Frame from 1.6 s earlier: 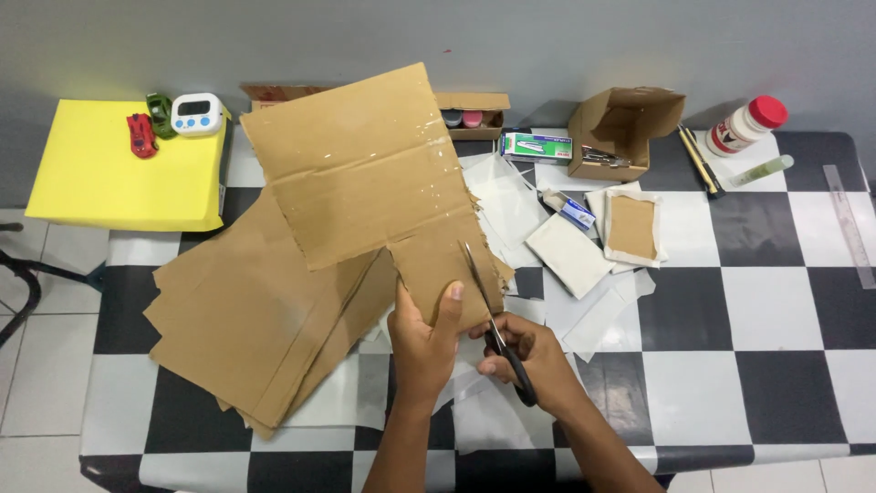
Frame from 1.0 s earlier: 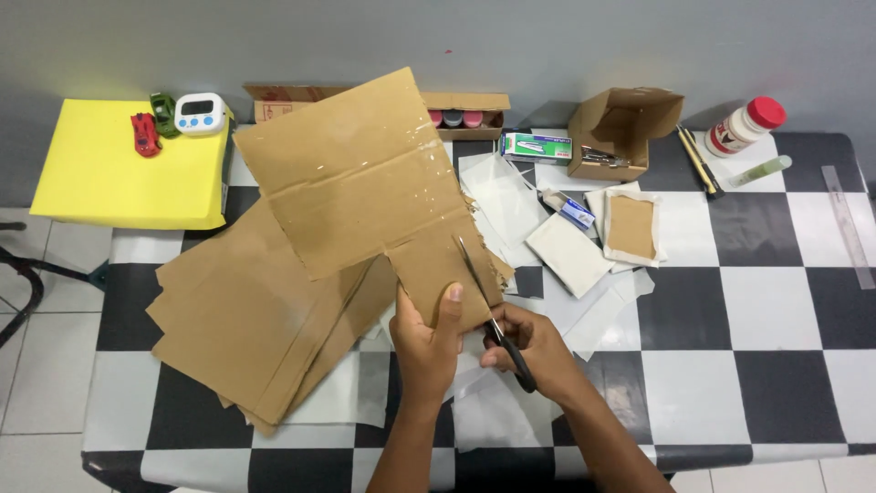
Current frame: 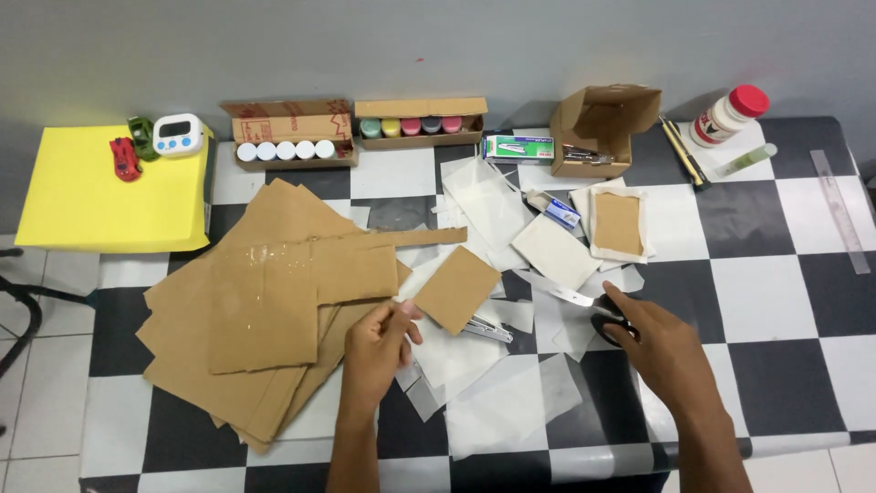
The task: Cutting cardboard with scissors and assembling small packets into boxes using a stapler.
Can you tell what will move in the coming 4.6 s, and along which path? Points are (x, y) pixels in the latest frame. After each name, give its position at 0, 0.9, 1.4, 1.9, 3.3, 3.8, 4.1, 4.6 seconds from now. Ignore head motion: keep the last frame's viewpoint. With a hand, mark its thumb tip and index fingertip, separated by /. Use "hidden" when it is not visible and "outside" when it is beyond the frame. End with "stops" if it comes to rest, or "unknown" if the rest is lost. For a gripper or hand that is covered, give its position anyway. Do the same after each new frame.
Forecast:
small cardboard rectangle: (457, 289) (427, 211) (405, 209) (414, 205) hidden hidden hidden hidden
translucent white sheet: (487, 210) (487, 210) (487, 210) (498, 177) (451, 231) (449, 232) (453, 234) (454, 243)
white-edged cardboard packet: (617, 223) (617, 223) (601, 222) stops
left hand: (408, 301)/(421, 317) (424, 239)/(411, 223) (407, 227)/(397, 206) (411, 238)/(402, 206) (435, 242)/(446, 227) (431, 240)/(442, 226) (434, 246)/(437, 232) (432, 260)/(429, 218)
right hand: (610, 334)/(607, 283) (541, 282)/(558, 246) (507, 238)/(516, 214) (523, 194)/(527, 191) (481, 239)/(492, 236) (483, 242)/(479, 233) (480, 246)/(482, 233) (483, 256)/(485, 233)

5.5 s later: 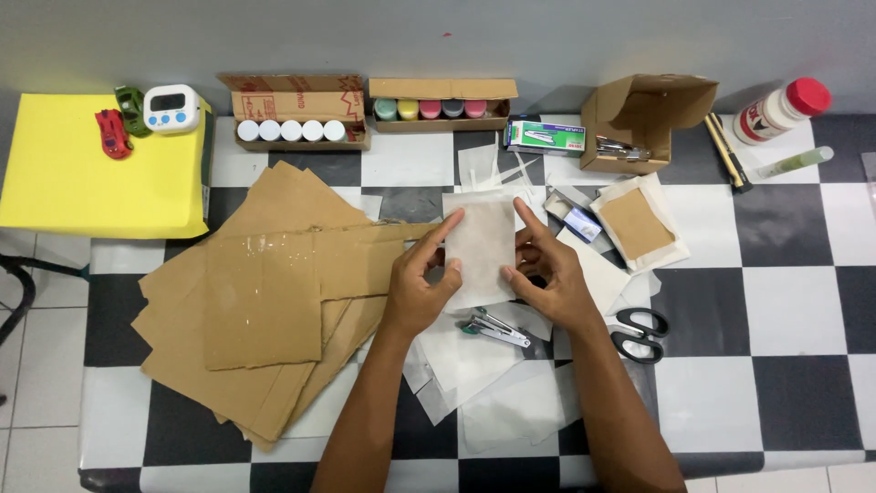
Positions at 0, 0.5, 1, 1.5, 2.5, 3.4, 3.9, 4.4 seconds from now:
translucent white sheet: (479, 249) (482, 250) (477, 242) (456, 226) (455, 232) (473, 236) (462, 232) (464, 233)
green and silver stapler: (494, 327) (494, 327) (494, 327) (480, 316) (490, 280) (489, 277) (491, 281) (492, 283)
left hand: (457, 265)/(456, 216) (464, 270)/(461, 218) (457, 265)/(449, 215) (441, 253)/(418, 202) (448, 253)/(421, 211) (460, 260)/(448, 227) (454, 255)/(425, 209) (456, 257)/(427, 212)
right hand: (508, 272)/(522, 202) (509, 272)/(519, 203) (526, 254)/(539, 196) (476, 329)/(484, 299) (486, 276)/(476, 278) (487, 273)/(476, 278) (485, 282)/(480, 266) (483, 283)/(482, 265)

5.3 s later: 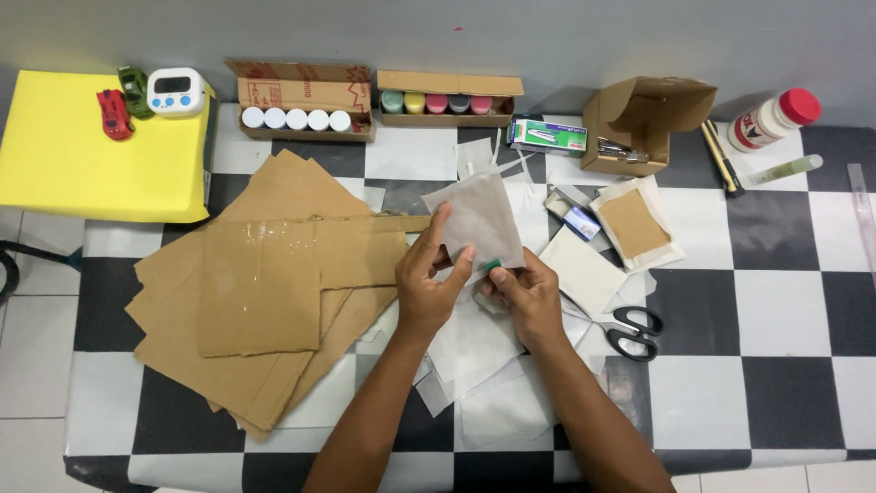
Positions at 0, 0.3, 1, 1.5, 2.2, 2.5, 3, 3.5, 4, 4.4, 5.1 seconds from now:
translucent white sheet: (476, 226) (482, 222) (506, 238) (496, 249) (477, 217) (461, 213) (454, 210) (474, 222) stops
green and silver stapler: (493, 271) (500, 265) (566, 248) (581, 256) (542, 264) (529, 261) (503, 267) (506, 269) stops
left hand: (468, 251)/(438, 205) (498, 265)/(478, 241) (477, 265)/(473, 249) (457, 246)/(454, 222) (488, 255)/(468, 225) (483, 254)/(454, 216) (475, 254)/(438, 212) (487, 265)/(460, 229) stops
right hand: (494, 267)/(491, 265) (498, 264)/(492, 263) (541, 253)/(551, 232) (544, 250)/(554, 241) (503, 257)/(515, 266) (507, 257)/(502, 259) (508, 262)/(494, 254) (503, 270)/(503, 246) (502, 271)/(503, 251) stops

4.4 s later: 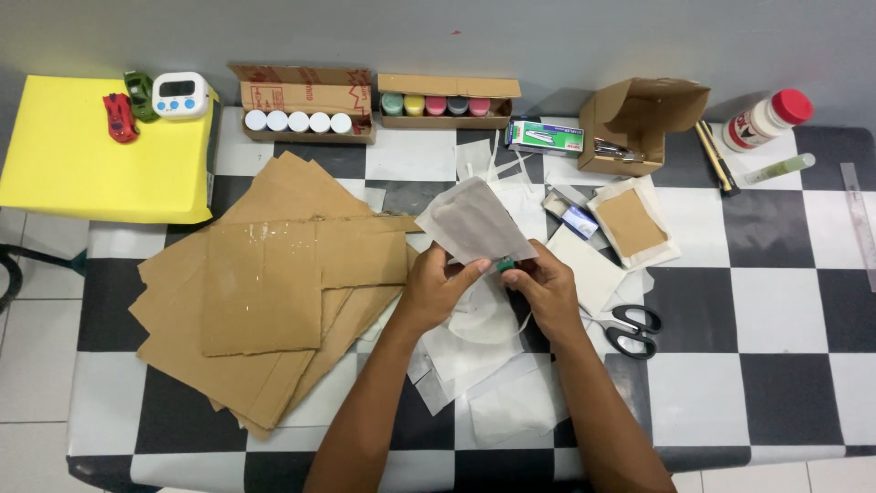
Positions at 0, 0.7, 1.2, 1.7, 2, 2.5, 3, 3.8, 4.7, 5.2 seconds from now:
translucent white sheet: (474, 226) (471, 223) (469, 223) (475, 227) (474, 227) (475, 228) (481, 249) (466, 233) (463, 233) (458, 220)
green and silver stapler: (505, 268) (507, 271) (506, 270) (506, 270) (506, 270) (507, 271) (507, 266) (505, 273) (504, 265) (535, 253)
left hand: (481, 267)/(462, 237) (481, 269)/(460, 234) (485, 272)/(458, 234) (485, 273)/(463, 236) (485, 272)/(462, 235) (484, 272)/(462, 235) (498, 276)/(485, 234) (488, 261)/(469, 271) (484, 260)/(475, 247) (474, 253)/(468, 237)
right hand: (500, 269)/(502, 255) (500, 275)/(502, 252) (501, 275)/(502, 248) (499, 273)/(502, 244) (498, 273)/(501, 246) (499, 272)/(501, 252) (499, 267)/(503, 259) (498, 277)/(505, 270) (502, 266)/(505, 255) (508, 263)/(523, 239)

